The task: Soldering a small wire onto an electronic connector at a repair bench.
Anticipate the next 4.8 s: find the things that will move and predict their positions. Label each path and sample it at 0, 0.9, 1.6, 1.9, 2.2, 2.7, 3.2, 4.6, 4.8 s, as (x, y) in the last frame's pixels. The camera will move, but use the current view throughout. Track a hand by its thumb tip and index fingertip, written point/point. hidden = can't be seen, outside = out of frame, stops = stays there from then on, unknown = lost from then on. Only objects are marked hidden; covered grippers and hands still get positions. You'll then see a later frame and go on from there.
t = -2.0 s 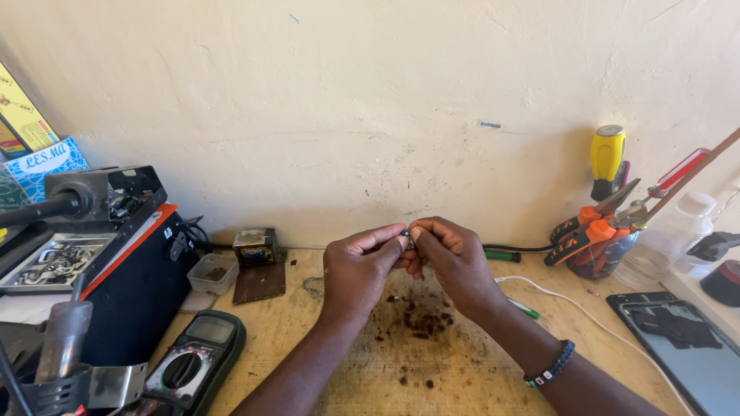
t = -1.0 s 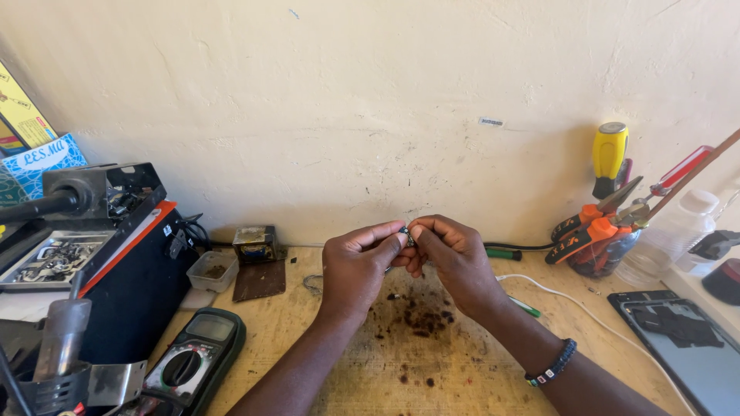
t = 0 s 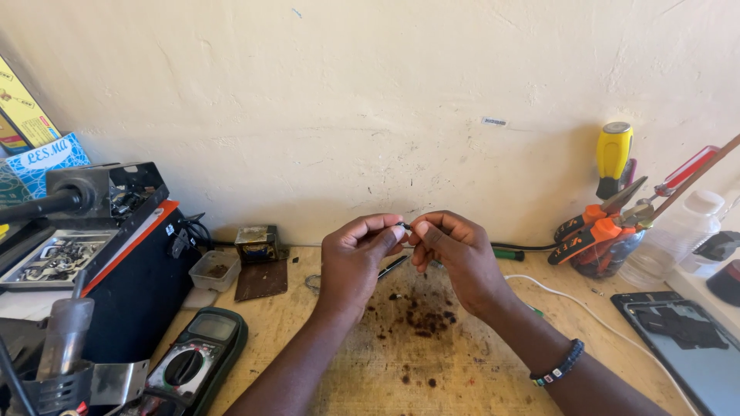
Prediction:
small dark electronic connector: (406, 226) (410, 232) (411, 231) (411, 232) (415, 235) (410, 234) (411, 235) (390, 238) (391, 239)
short thin wire: hidden hidden (430, 230) (433, 231) (435, 232) (431, 231) (432, 233) (397, 246) (397, 247)
left hand: (400, 230)/(397, 213) (408, 239)/(403, 220) (405, 241)/(402, 223) (407, 241)/(404, 222) (412, 246)/(408, 227) (407, 245)/(406, 226) (404, 247)/(405, 229) (388, 249)/(388, 242) (390, 249)/(390, 241)
right hand: (424, 224)/(409, 227) (418, 232)/(414, 225) (420, 241)/(408, 223) (415, 236)/(411, 225) (419, 240)/(411, 227) (417, 242)/(409, 225) (415, 243)/(407, 226) (409, 241)/(396, 236) (408, 242)/(395, 236)

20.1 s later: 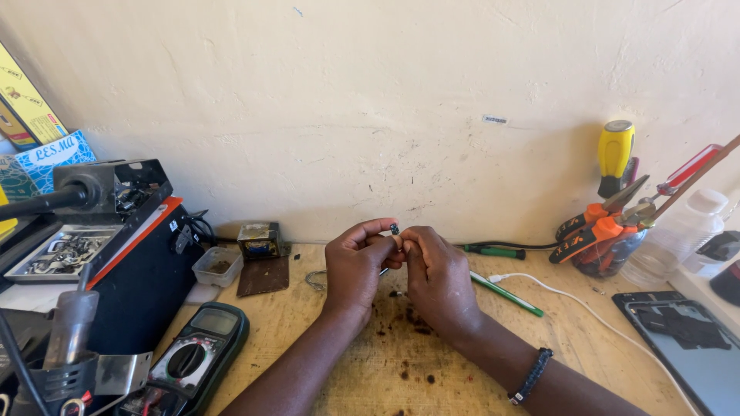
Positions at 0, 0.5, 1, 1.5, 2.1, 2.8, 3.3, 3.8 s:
left hand: (396, 242)/(393, 221) (393, 236)/(391, 211) (383, 227)/(399, 221) (380, 222)/(396, 231) (377, 219)/(391, 229) (380, 221)/(393, 230) (385, 222)/(395, 230) (397, 228)/(397, 224)
right hand: (410, 238)/(398, 239) (425, 234)/(412, 229) (428, 224)/(418, 225) (417, 229)/(412, 231) (405, 238)/(402, 242) (407, 235)/(400, 239) (409, 236)/(401, 239) (413, 244)/(405, 244)

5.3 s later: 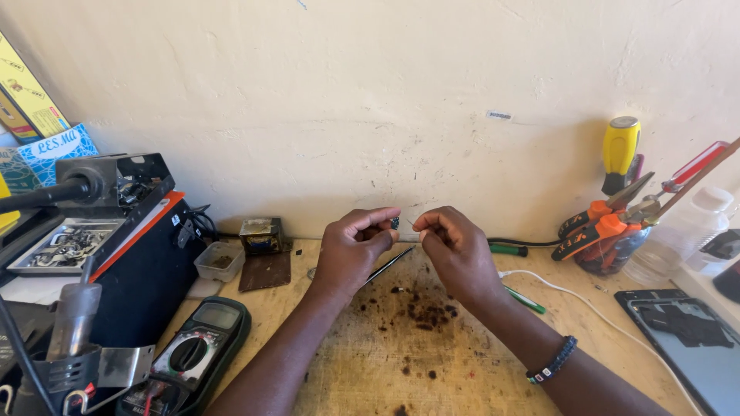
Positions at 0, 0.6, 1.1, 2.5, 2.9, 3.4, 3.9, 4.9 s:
small dark electronic connector: (394, 223) (395, 224) (393, 225) hidden hidden (436, 221) (425, 221) (402, 221)
tiny silver metal piece: (399, 289) (399, 289) (399, 289) (415, 295) (405, 240) hidden hidden hidden
left hand: (394, 236)/(392, 208) (394, 236)/(393, 207) (394, 236)/(393, 211) (413, 302)/(419, 289) (403, 253)/(404, 236) (394, 231)/(396, 219) (395, 230)/(398, 219) (401, 236)/(397, 219)
right hand: (427, 234)/(418, 230) (423, 230)/(407, 225) (427, 232)/(414, 231) (423, 238)/(423, 231) (430, 225)/(427, 213) (444, 222)/(436, 214) (442, 227)/(438, 214) (428, 224)/(426, 215)

